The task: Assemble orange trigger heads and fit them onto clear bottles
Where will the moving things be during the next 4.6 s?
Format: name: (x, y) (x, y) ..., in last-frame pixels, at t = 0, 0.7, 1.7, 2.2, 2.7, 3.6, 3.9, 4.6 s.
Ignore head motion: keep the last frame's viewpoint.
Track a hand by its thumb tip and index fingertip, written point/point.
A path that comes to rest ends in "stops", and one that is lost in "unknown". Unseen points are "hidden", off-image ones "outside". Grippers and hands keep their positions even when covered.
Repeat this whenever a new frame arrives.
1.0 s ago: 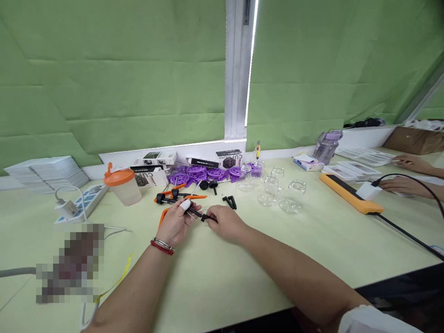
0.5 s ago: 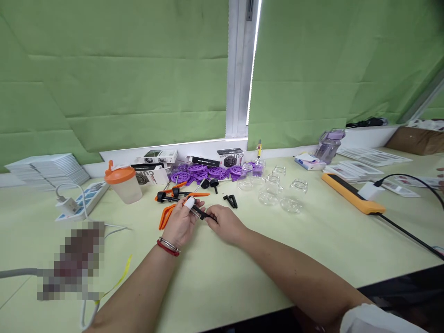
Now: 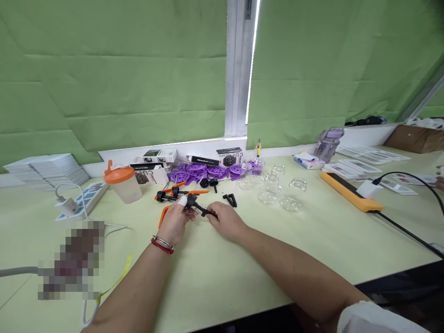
black and orange trigger head assembly: (191, 203) (194, 201) (194, 201) (192, 199) (194, 198) (193, 212) stops

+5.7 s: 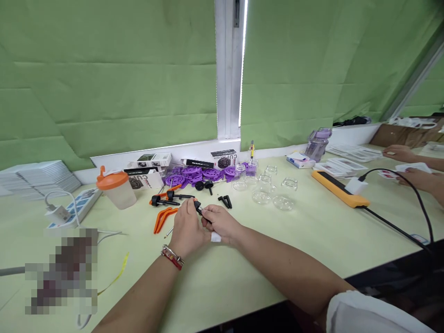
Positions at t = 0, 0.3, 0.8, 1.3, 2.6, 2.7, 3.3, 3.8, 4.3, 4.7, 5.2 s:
black and orange trigger head assembly: (197, 208) (197, 210) (201, 212) (202, 213) (187, 217) (187, 218) (191, 224) (194, 228) (197, 230) stops
small metal spring: hidden hidden hidden hidden (201, 211) (200, 211) (200, 212) (202, 212) (198, 219) (198, 222) (199, 223)
left hand: (209, 230)/(198, 199) (209, 229)/(197, 200) (215, 237)/(200, 201) (217, 234)/(199, 200) (181, 201)/(188, 208) (182, 201)/(189, 209) (188, 204)/(195, 214) (194, 207)/(199, 217) (197, 209)/(201, 221) stops
right hand: (200, 210)/(204, 215) (197, 213)/(201, 218) (195, 217)/(202, 219) (195, 215)/(202, 217) (203, 211)/(202, 208) (203, 211)/(202, 210) (204, 210)/(202, 213) (203, 209)/(202, 207) (197, 223)/(199, 220) (197, 224)/(200, 221) (197, 229)/(201, 220)

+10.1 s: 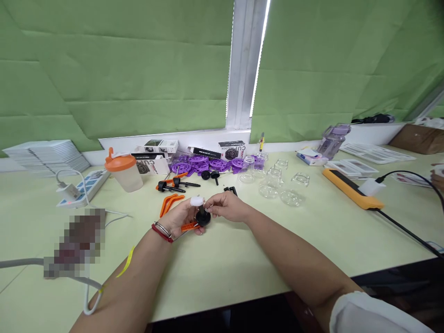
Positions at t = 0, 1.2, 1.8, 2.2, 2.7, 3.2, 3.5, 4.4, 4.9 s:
black and orange trigger head assembly: (203, 217) (203, 218) (203, 218) (204, 204) (196, 185) (187, 193) (177, 180) (174, 182) (162, 185)
left hand: (204, 200)/(209, 210) (203, 197)/(211, 210) (202, 194)/(211, 213) (192, 184)/(210, 195) (203, 198)/(193, 172) (189, 186)/(189, 192) (174, 185)/(175, 188) (167, 190)/(170, 192) (162, 193)/(161, 191)
right hand: (207, 212)/(205, 212) (205, 211)/(205, 209) (205, 210)/(204, 208) (207, 197)/(207, 196) (206, 196)/(203, 208) (203, 203)/(200, 199) (200, 184)/(199, 183) (199, 187)/(195, 185) (198, 182)/(191, 180)

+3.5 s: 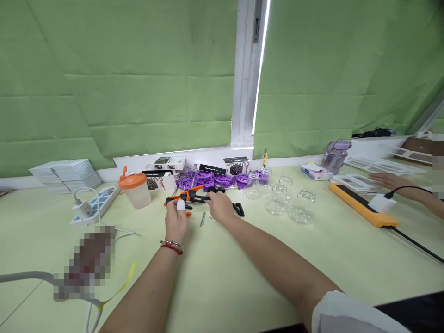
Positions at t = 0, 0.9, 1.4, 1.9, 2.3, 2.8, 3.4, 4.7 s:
black and orange trigger head assembly: (186, 197) (182, 198) (171, 202) stops
round black sprayer head: (221, 190) (221, 190) (221, 190) (222, 188) (222, 184) (210, 230) (216, 221) (221, 222)
orange trigger lever: (188, 214) (188, 214) (188, 214) (186, 215) (183, 207) (200, 212) (215, 207) (217, 210)
left hand: (183, 202)/(183, 204) (175, 206)/(178, 208) (171, 210)/(169, 208) (181, 220)/(183, 216) (186, 208)/(184, 208) (199, 208)/(198, 205) (213, 214)/(210, 208) (219, 215)/(219, 205)
right hand: (208, 201)/(207, 199) (206, 203)/(202, 200) (205, 198)/(199, 196) (220, 196)/(220, 191) (218, 187)/(220, 182) (209, 239)/(211, 228) (211, 227)/(217, 212) (215, 229)/(215, 214)

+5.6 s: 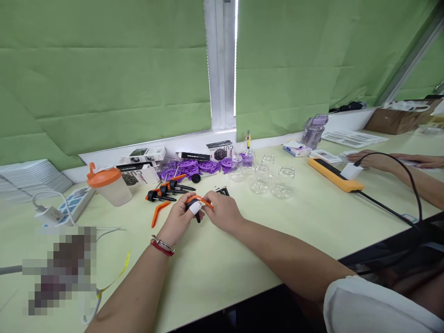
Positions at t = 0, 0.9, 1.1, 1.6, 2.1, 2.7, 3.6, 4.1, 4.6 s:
round black sprayer head: (195, 206) (189, 201) (172, 198) (159, 197) (160, 198) stops
orange trigger lever: (203, 201) (195, 193) (187, 191) (173, 190) stops
thin metal rod: (187, 208) (187, 208) (187, 208) (187, 208) hidden hidden (184, 207) (180, 201) (183, 196)
left hand: (200, 202)/(199, 195) (200, 206)/(190, 192) (181, 195)/(175, 189) (169, 193)/(161, 190) (168, 194)/(159, 191) (170, 195)/(161, 191) stops
right hand: (204, 207)/(204, 202) (210, 202)/(198, 200) (204, 204)/(195, 199) (187, 218)/(188, 219) (189, 220)/(191, 221) (188, 222)/(190, 222) (186, 223)/(187, 224) (186, 224)/(187, 224) (197, 196)/(190, 196)

